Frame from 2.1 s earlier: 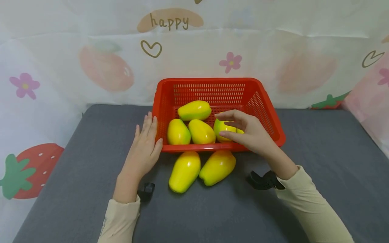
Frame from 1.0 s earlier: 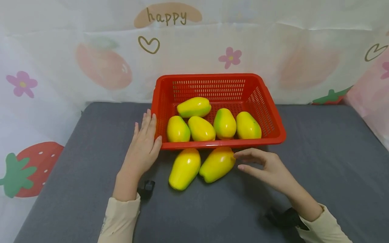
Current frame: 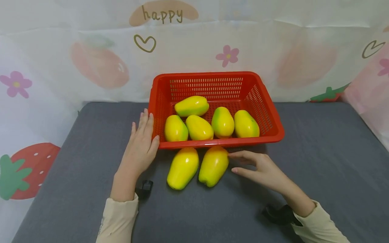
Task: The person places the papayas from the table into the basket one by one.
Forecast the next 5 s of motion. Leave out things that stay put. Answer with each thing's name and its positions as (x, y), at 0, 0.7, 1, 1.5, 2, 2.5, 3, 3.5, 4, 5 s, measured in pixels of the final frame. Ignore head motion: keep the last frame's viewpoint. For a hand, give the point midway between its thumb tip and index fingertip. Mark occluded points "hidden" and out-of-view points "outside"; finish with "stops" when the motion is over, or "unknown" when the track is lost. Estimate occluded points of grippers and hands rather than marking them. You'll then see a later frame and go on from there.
yellow-green papaya: (214, 166) (213, 168) (213, 168) (215, 168) (216, 165) (217, 164) (218, 165) (222, 168) (231, 173) (235, 178)
right hand: (225, 160) (217, 162) (216, 161) (217, 162) (218, 161) (217, 161) (222, 159) (225, 158) (227, 162) (226, 171)

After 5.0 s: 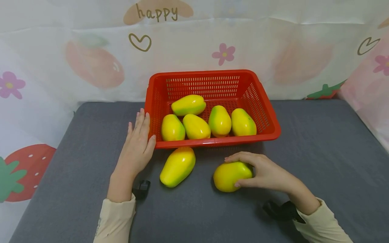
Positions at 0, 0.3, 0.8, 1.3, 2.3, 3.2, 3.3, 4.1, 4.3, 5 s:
yellow-green papaya: (232, 176) (228, 181) (226, 181) (227, 179) (235, 162) (238, 138) (239, 135) (235, 104) (233, 102) (229, 93)
right hand: (224, 170) (222, 175) (221, 175) (222, 173) (232, 159) (237, 137) (238, 133) (234, 102) (232, 100) (227, 92)

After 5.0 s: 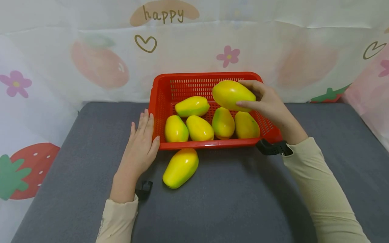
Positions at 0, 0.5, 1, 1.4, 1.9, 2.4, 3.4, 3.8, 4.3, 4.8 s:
yellow-green papaya: (233, 95) (231, 90) (227, 90) (224, 93) (224, 96) (223, 99) (219, 102) stops
right hand: (231, 94) (228, 89) (224, 89) (220, 92) (219, 95) (217, 98) (215, 101) (216, 98) (216, 94) (216, 99)

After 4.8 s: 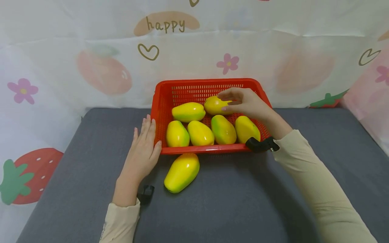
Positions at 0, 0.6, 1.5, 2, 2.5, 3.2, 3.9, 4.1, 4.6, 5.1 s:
yellow-green papaya: (182, 173) (182, 173) (182, 173) (182, 173) (179, 175) (181, 173) (189, 174) (196, 174) (206, 174) (218, 163)
right hand: (216, 105) (214, 126) (205, 164) (199, 174) (193, 168) (181, 165) (189, 167) (195, 167) (206, 167) (217, 158)

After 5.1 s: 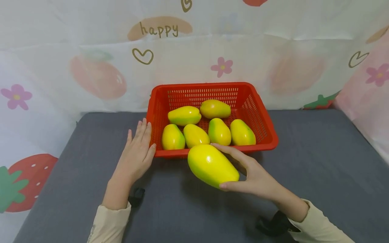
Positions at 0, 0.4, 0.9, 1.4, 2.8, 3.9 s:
yellow-green papaya: (212, 166) (220, 149) (229, 131) (233, 118) (235, 92) (235, 101)
right hand: (212, 161) (219, 146) (228, 127) (232, 114) (233, 89) (231, 97)

